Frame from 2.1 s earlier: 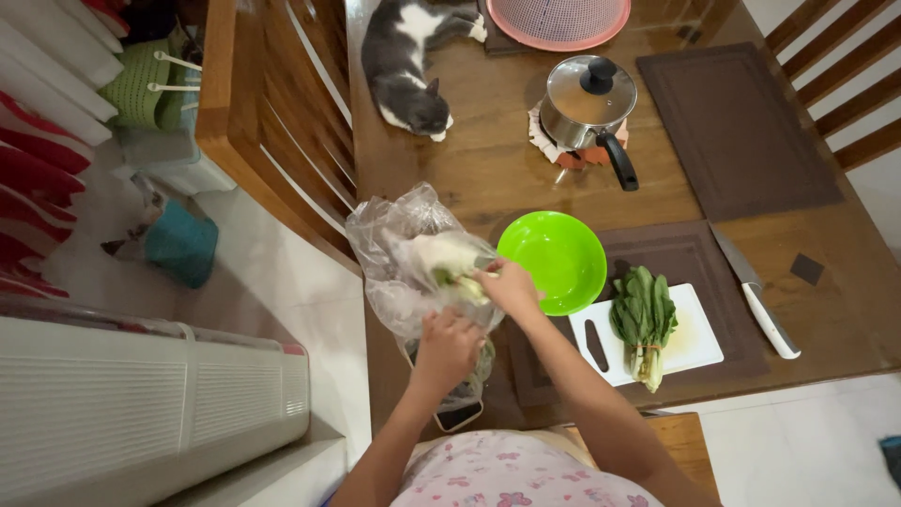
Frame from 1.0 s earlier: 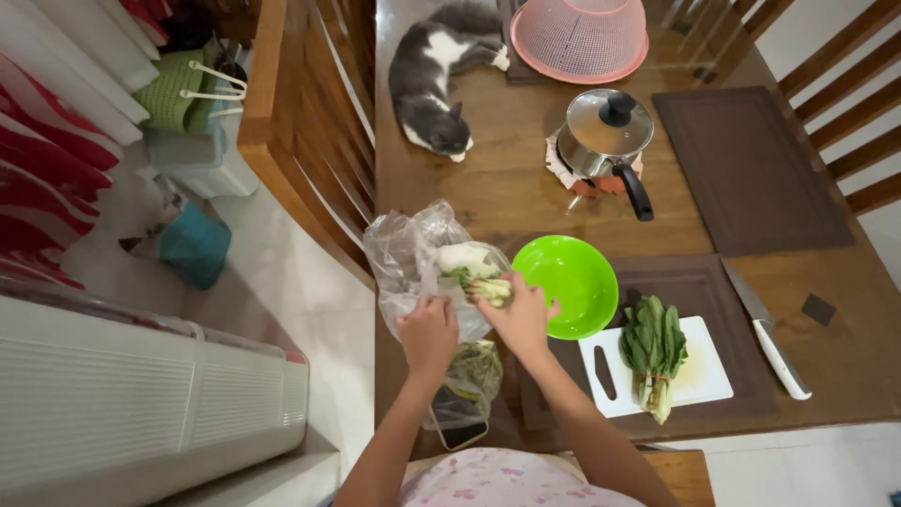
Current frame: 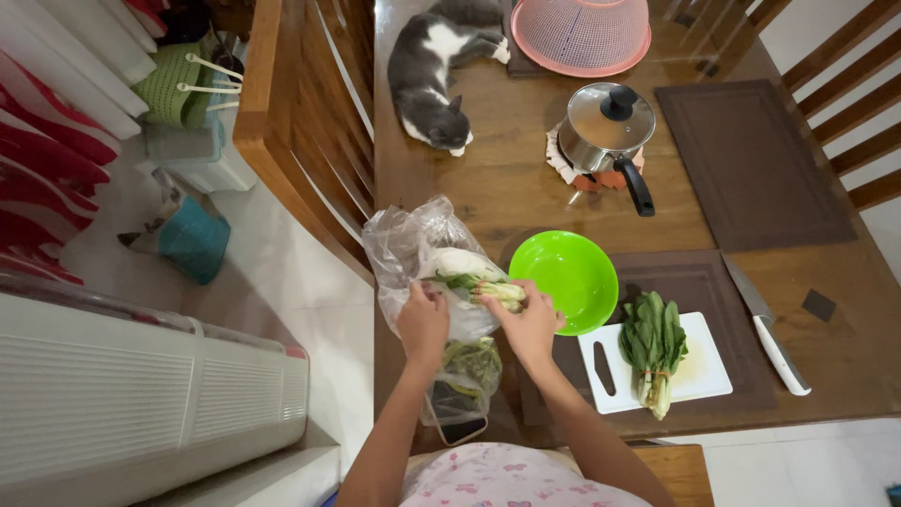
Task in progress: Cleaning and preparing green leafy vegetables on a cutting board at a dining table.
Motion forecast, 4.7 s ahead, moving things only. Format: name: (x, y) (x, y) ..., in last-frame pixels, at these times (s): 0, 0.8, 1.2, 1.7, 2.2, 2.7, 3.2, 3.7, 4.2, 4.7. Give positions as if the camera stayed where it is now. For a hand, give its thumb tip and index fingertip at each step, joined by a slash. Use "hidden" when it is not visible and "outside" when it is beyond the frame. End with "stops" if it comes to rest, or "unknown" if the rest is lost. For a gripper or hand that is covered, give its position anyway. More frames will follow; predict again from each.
bok choy bunch with pale stems: (483, 289) (492, 292) (493, 288) (500, 290) (520, 289) (565, 308) (637, 340) (630, 340) (621, 342) (621, 342)
plastic bag with white cabbage: (459, 282) (458, 292) (461, 288) (455, 286) (465, 293) (480, 290) (507, 301) (503, 306) (488, 306) (458, 290)
left hand: (437, 292)/(427, 292) (431, 302)/(431, 300) (443, 298)/(418, 275) (422, 294)/(409, 265) (466, 302)/(447, 264) (463, 277)/(463, 275) (474, 281)/(484, 279) (470, 282)/(482, 282) (450, 278)/(458, 267) (415, 299)/(417, 247)
right hand: (485, 302)/(508, 286) (513, 281)/(529, 293) (520, 288)/(531, 293) (538, 304)/(547, 285) (591, 290)/(576, 302) (643, 344)/(626, 338) (612, 392)/(649, 390) (600, 375)/(631, 377) (530, 302)/(527, 283) (516, 263)/(519, 244)

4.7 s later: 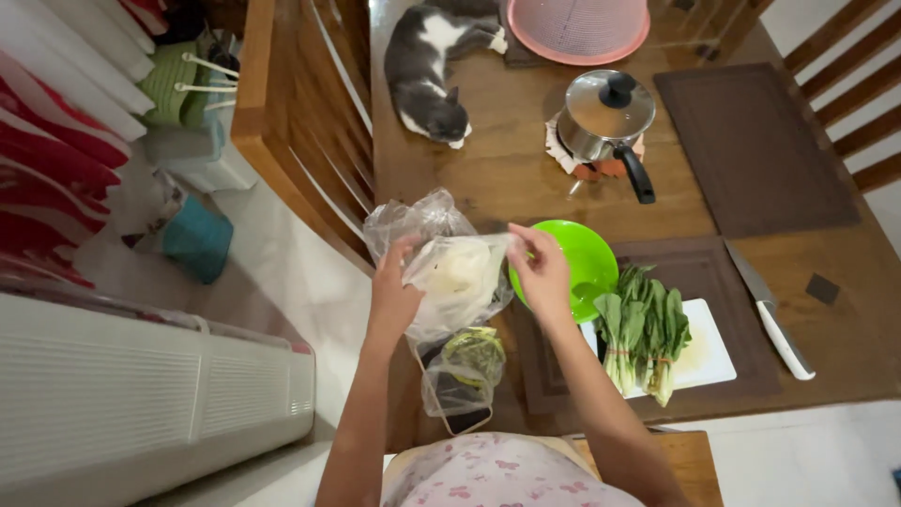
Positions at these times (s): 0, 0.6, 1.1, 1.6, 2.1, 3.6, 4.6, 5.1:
plastic bag with white cabbage: (456, 279) (452, 279) (455, 276) (458, 280) (456, 279) (444, 255) stops
small clear bag of green vegetables: (469, 362) (466, 352) (476, 233) (458, 285) (459, 291) hidden hidden hidden
large clear plastic bag: (412, 228) (412, 228) (412, 228) (412, 228) (412, 228) (422, 268) (436, 278) (430, 268)
left hand: (413, 289)/(414, 238) (439, 303)/(426, 261) (450, 311)/(419, 256) (446, 317)/(425, 251) (449, 310)/(428, 239) (499, 336)/(470, 302) (469, 356)/(452, 348) (521, 399)/(521, 358)
right hand: (513, 251)/(516, 232) (483, 363)/(473, 351) (494, 258)/(491, 243) (460, 310)/(440, 288) (469, 296)/(454, 266) (482, 256)/(454, 240) (513, 361)/(501, 336) (564, 383)/(563, 372)

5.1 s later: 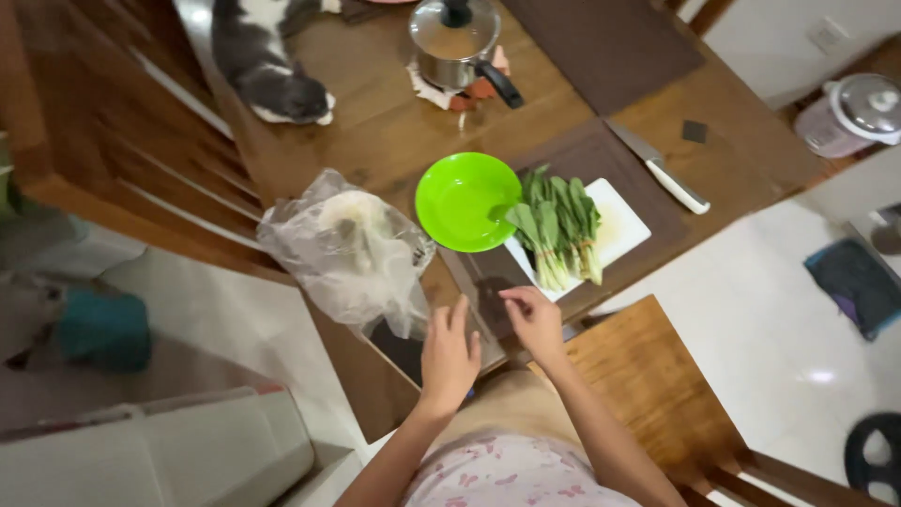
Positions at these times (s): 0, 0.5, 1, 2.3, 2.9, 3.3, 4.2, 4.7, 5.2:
bok choy bunch with pale stems: (541, 232) (541, 232) (549, 218) (568, 184) (557, 195) (533, 184) (574, 200) (556, 199) (556, 199)
bok choy bunch with dark leaves: (579, 228) (579, 228) (580, 224) (594, 205) stops
yellow rubber band: hidden hidden hidden hidden hidden hidden hidden (542, 242) (504, 241)
left hand: (473, 333)/(458, 296) (538, 285)/(524, 267) (544, 241)/(531, 249) (551, 227)/(528, 223) (546, 214)/(520, 209) (522, 193)/(500, 194) (566, 247)/(547, 231) (526, 250)/(533, 247) (475, 239)/(485, 237)
right hand: (509, 302)/(505, 293) (591, 260)/(609, 248) (581, 219)/(597, 221) (572, 233)/(574, 226) (572, 234)/(575, 227) (565, 252)/(584, 253) (575, 233)/(574, 233) (542, 244)/(543, 249) (516, 234)/(510, 238)

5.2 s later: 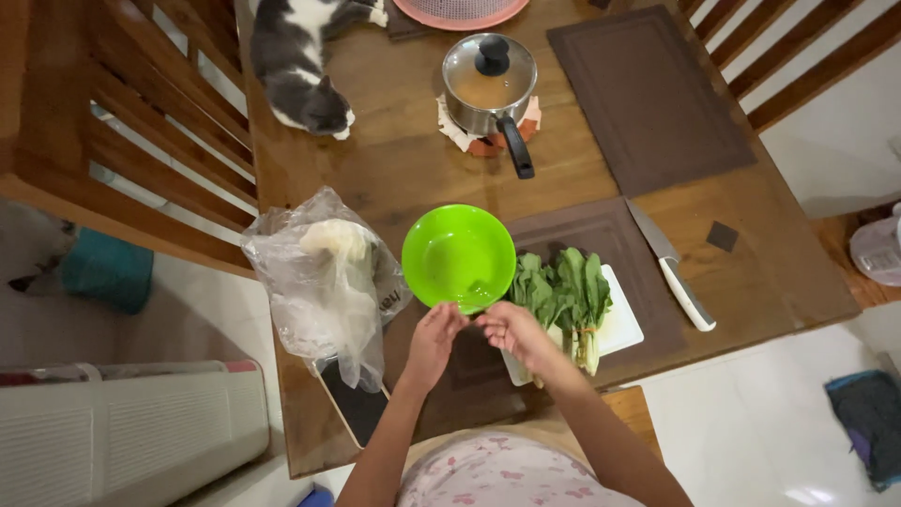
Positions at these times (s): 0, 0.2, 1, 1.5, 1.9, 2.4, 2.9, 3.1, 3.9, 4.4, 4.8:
bok choy bunch with dark leaves: (583, 306) (583, 306) (583, 306) (583, 306) (583, 306) (583, 306) (583, 306) (583, 306) (583, 306) (583, 306) (585, 324)
yellow rubber band: (470, 320) (467, 302) (453, 216) (451, 227) (450, 229) (453, 231) (459, 225) stops
red rubber band: (587, 330) (587, 330) hidden hidden hidden hidden hidden hidden hidden hidden (599, 351)
left hand: (444, 308)/(455, 308) (440, 306)/(447, 287) (453, 258)/(451, 246) (437, 226)/(439, 222) (442, 232)/(442, 231) (449, 229)/(446, 227) (454, 221)/(453, 220) (453, 222)/(450, 224) (459, 272)/(452, 258) (564, 354)/(562, 345) (587, 338)/(612, 326)
right hand: (491, 309)/(485, 311) (468, 324)/(469, 308) (471, 256)/(469, 255) (459, 228)/(463, 224) (456, 231)/(463, 227) (456, 230)/(456, 223) (472, 218)/(468, 213) (474, 228)/(473, 224) (484, 252)/(486, 240) (608, 344)/(612, 336) (607, 355)/(608, 346)

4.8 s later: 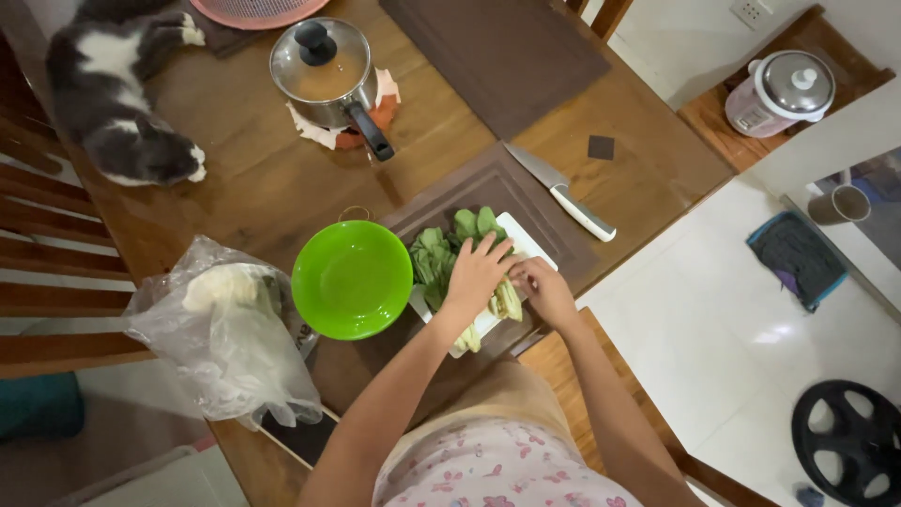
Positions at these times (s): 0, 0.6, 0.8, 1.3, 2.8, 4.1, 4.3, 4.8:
red rubber band: (508, 282) (503, 282) (507, 286) (511, 310) (430, 291) hidden hidden (449, 338)
left hand: (495, 275)/(512, 256) (487, 266)/(508, 259) (490, 263)/(503, 261) (491, 263)/(498, 266) (423, 291)/(427, 290) (497, 351)/(516, 371) (497, 346)/(515, 367) (429, 318)/(445, 334)
right hand: (518, 283)/(516, 275) (511, 282)/(511, 279) (518, 289)/(519, 290) (509, 318)/(523, 313) (437, 291)/(440, 278) (586, 394)/(556, 391) (584, 400)/(553, 386) (464, 329)/(456, 330)

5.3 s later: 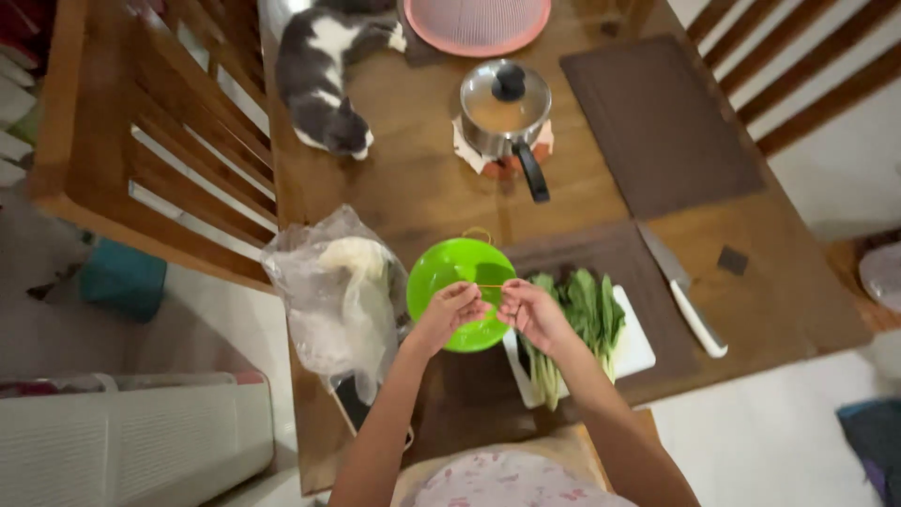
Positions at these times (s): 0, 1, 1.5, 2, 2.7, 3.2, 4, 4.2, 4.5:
red rubber band: (490, 286) (489, 239) stops
left hand: (471, 286)/(477, 294) (493, 251)/(484, 247) (558, 363)/(552, 357) (585, 366)/(583, 355) (597, 346)/(606, 334) (598, 334)/(628, 330) (637, 384)/(643, 357) (640, 385)/(634, 362) (633, 370)/(632, 354)
right hand: (513, 286)/(508, 285) (537, 257)/(538, 251) (602, 375)/(627, 357) (613, 396)/(629, 355) (628, 393)/(634, 366) (640, 392)/(640, 364) (650, 383)/(649, 363) (646, 383)/(647, 362) (640, 387)/(645, 364)

